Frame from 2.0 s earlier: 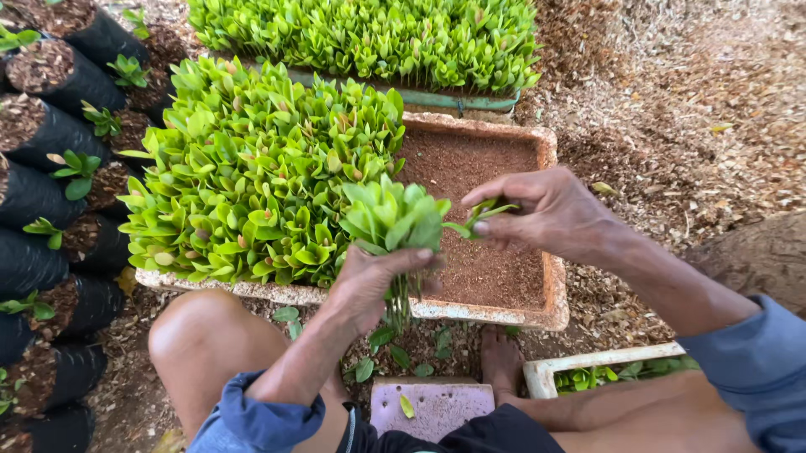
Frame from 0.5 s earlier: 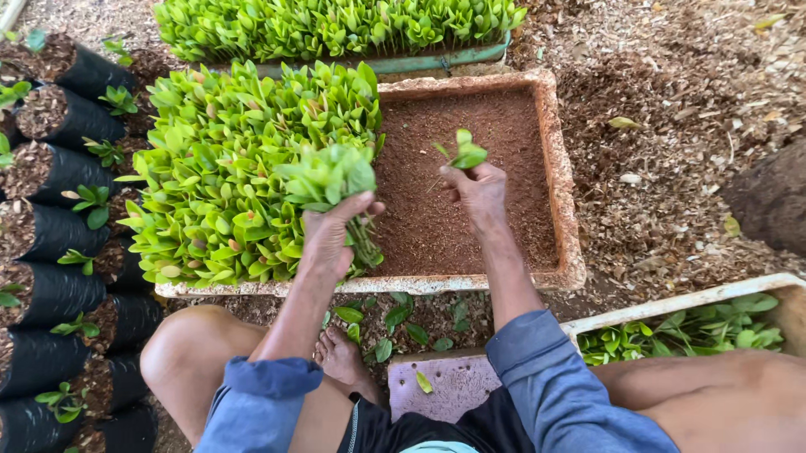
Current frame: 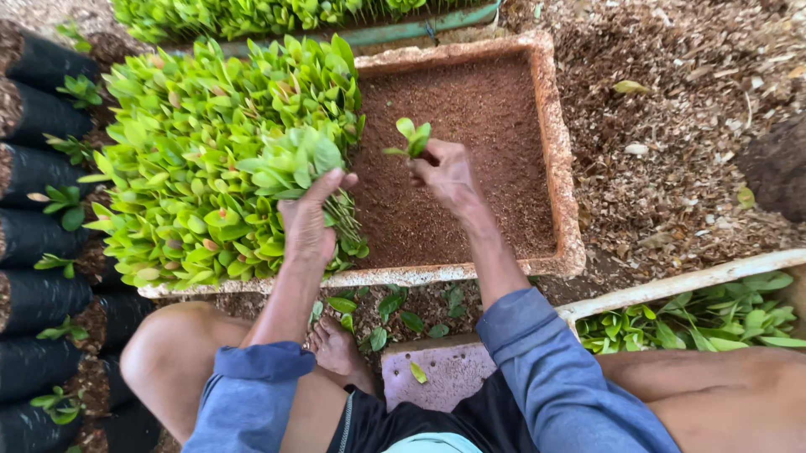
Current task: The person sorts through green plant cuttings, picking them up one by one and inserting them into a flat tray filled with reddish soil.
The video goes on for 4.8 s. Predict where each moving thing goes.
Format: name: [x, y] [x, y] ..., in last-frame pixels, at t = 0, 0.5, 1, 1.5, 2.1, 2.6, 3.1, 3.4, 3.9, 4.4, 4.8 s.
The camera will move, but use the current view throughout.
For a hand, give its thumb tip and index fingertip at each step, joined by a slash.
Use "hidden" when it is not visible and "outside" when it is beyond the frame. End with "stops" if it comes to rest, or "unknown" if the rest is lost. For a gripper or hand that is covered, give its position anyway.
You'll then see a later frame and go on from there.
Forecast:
bunch of green cuttings: [300, 170] [291, 181] [286, 181] [283, 180] [283, 180] [277, 183] [280, 181] [291, 180] [279, 183] stops
green leafy cutting: [411, 141] [350, 134] [339, 125] [339, 123] [339, 127] hidden hidden hidden hidden hidden hidden
green leafy cutting: hidden hidden hidden hidden hidden hidden hidden hidden [388, 131] [346, 133] [341, 132]
left hand: [341, 172]/[323, 161] [327, 181]/[312, 170] [323, 183]/[309, 170] [320, 182]/[308, 169] [320, 184]/[304, 168] [314, 174]/[319, 176] [315, 176]/[306, 169] [330, 178]/[312, 168] [317, 183]/[314, 187] [315, 184]/[306, 179] [315, 186]/[301, 174]
right hand: [410, 164]/[406, 155] [355, 144]/[348, 144] [353, 133]/[340, 141] [354, 130]/[353, 144] [342, 136]/[338, 142] [358, 153]/[364, 152] [324, 198]/[327, 184] [335, 197]/[328, 187] [392, 159]/[390, 154] [360, 154]/[352, 153] [360, 141]/[350, 154]

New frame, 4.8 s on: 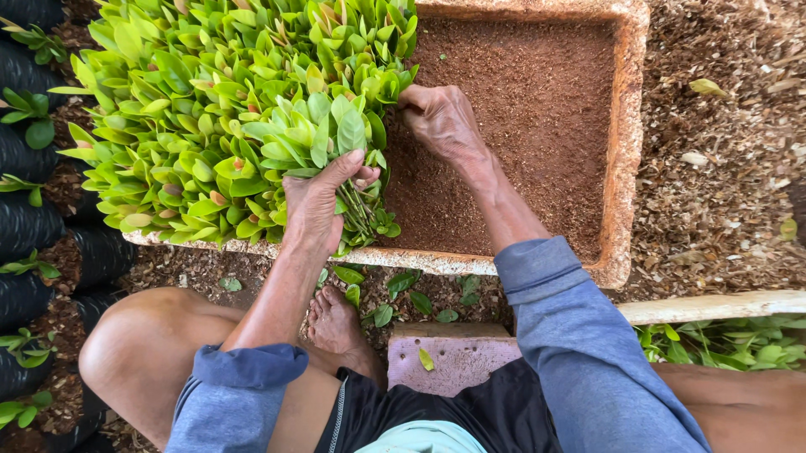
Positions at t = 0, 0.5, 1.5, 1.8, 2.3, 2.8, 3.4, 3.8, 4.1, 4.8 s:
bunch of green cuttings: [317, 143] [320, 142] [316, 144] [318, 145] [336, 145] [317, 147] [311, 150] [312, 149] stops
green leafy cutting: hidden hidden hidden hidden hidden [472, 107] [391, 104] [386, 103] [385, 103] hidden
left hand: [363, 154]/[345, 135] [368, 151]/[352, 137] [366, 147]/[354, 146] [367, 151]/[356, 149] [388, 156]/[366, 149] [365, 159]/[344, 152] [359, 153]/[346, 142] stops
right hand: [412, 101]/[398, 115] [412, 118]/[409, 123] [411, 132]/[408, 133] [395, 141]/[390, 143] [377, 188]/[377, 184] [455, 130]/[462, 127] [404, 120]/[400, 121] [403, 119]/[399, 122] [402, 119]/[397, 122] [403, 132]/[401, 128]

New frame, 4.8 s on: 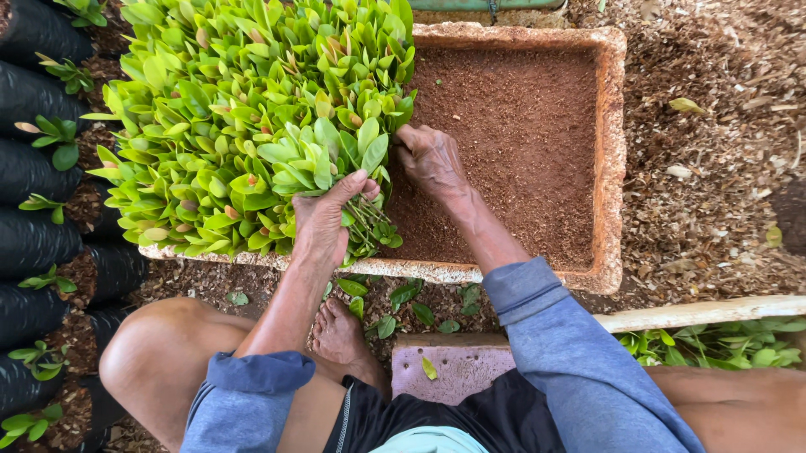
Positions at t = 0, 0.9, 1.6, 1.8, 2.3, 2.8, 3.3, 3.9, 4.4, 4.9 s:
bunch of green cuttings: [325, 164] [336, 165] [313, 170] [314, 170] [313, 171] [315, 171] [316, 171] [315, 174] [324, 183] [301, 181]
green leafy cutting: hidden [393, 150] [441, 130] [412, 134] [393, 137] [380, 143] hidden hidden hidden hidden
left hand: [367, 169]/[349, 156] [375, 154]/[339, 147] [361, 164]/[352, 162] [361, 167]/[348, 160] [362, 172]/[342, 159] [364, 164]/[354, 159] [367, 172]/[348, 159] [365, 169]/[358, 161] [395, 163]/[330, 173] [356, 187]/[336, 169]
right hand: [403, 150]/[401, 146] [380, 183]/[394, 172] [425, 153]/[432, 136] [400, 157]/[404, 146] [401, 156]/[398, 146] [396, 162]/[396, 149] [400, 165]/[399, 156] [399, 166]/[402, 157] [371, 220]/[371, 206] [412, 189]/[412, 174]

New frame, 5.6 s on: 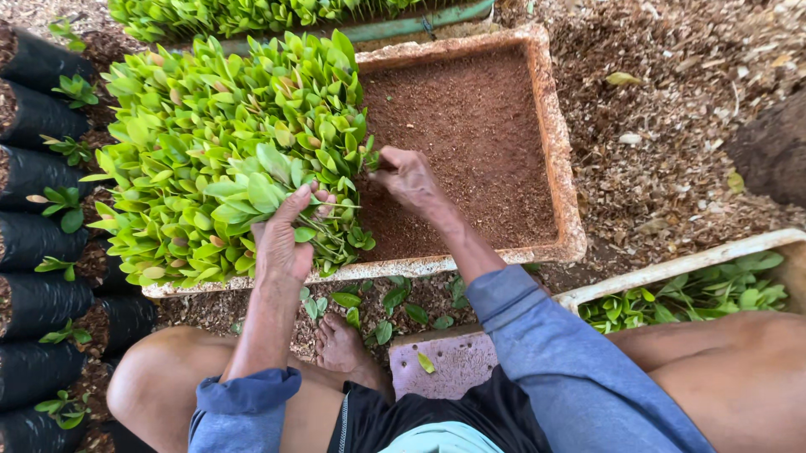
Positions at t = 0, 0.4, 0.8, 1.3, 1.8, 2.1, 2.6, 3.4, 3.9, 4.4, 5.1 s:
bunch of green cuttings: [267, 195] [263, 194] [261, 195] [270, 195] [285, 193] [281, 190] [252, 200] [275, 195] stops
green leafy cutting: [366, 159] [351, 158] [347, 158] hidden hidden hidden hidden hidden hidden hidden hidden
green leafy cutting: hidden hidden hidden hidden hidden hidden [337, 197] [362, 171] [351, 174] [343, 180] hidden
left hand: [309, 189]/[296, 182] [306, 190]/[291, 181] [306, 191]/[292, 182] [317, 192]/[301, 181] [328, 194]/[321, 194] [326, 186]/[305, 177] [300, 190]/[280, 179] [318, 184]/[315, 180] [316, 181]/[316, 181] [318, 195]/[311, 188] [316, 192]/[321, 189]
right hand: [371, 178]/[371, 169] [365, 175]/[361, 173] [361, 172]/[357, 170] [369, 181]/[373, 177] [373, 187]/[372, 185] [354, 178]/[353, 175] [378, 200]/[370, 199] [370, 187]/[363, 182] [371, 188]/[363, 183] [374, 193]/[374, 192] [365, 195]/[364, 192]

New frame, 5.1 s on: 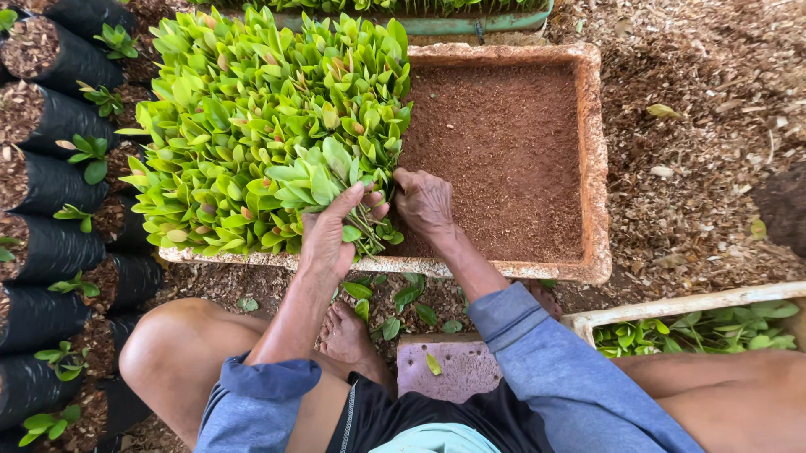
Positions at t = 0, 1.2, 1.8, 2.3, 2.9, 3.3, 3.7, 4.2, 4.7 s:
bunch of green cuttings: [321, 184] [319, 178] [279, 177] [320, 184] [324, 175] [324, 175] [321, 180] stops
small green sprig: hidden hidden [437, 163] [411, 213] [405, 179] [396, 178] [392, 180] hidden hidden
left hand: [363, 181]/[365, 178] [383, 169]/[325, 168] [334, 178]/[304, 163] [371, 183]/[356, 174] [370, 174]/[363, 177] [373, 172]/[364, 176] [371, 180]/[357, 173] [380, 181]/[366, 176] [380, 169]/[332, 179]
right hand: [398, 190]/[397, 187] [377, 210]/[377, 192] [430, 181]/[434, 172] [407, 231]/[406, 223] [403, 189]/[402, 184] [404, 190]/[400, 190] [401, 193]/[398, 191] [401, 195]/[398, 193] [406, 181]/[401, 176]

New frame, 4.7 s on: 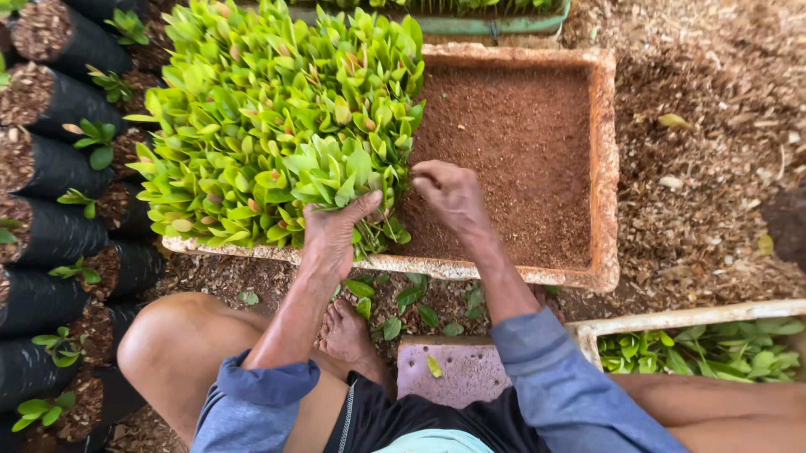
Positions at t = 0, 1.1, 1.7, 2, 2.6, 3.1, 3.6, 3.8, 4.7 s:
bunch of green cuttings: [332, 180] [365, 191] [355, 185] [350, 183] [351, 184] [338, 189] [328, 185] [368, 195] [351, 189]
green leafy cutting: hidden [439, 200] [403, 229] [400, 236] [394, 246] hidden hidden hidden hidden
green leafy cutting: hidden hidden hidden hidden hidden hidden [440, 150] [459, 156] [397, 189]
left hand: [395, 165]/[342, 174] [411, 199]/[405, 203] [394, 195]/[390, 202] [393, 199]/[389, 200] [395, 191]/[392, 201] [388, 184]/[357, 188] [368, 183]/[378, 180] [399, 201]/[415, 202] [388, 196]/[391, 187]
right hand: [417, 179]/[411, 174] [432, 219]/[438, 212] [400, 236]/[396, 234] [404, 237]/[396, 233] [400, 242]/[394, 243] [387, 210]/[379, 207] [435, 187]/[435, 180] [439, 186]/[441, 179] [404, 195]/[400, 195]

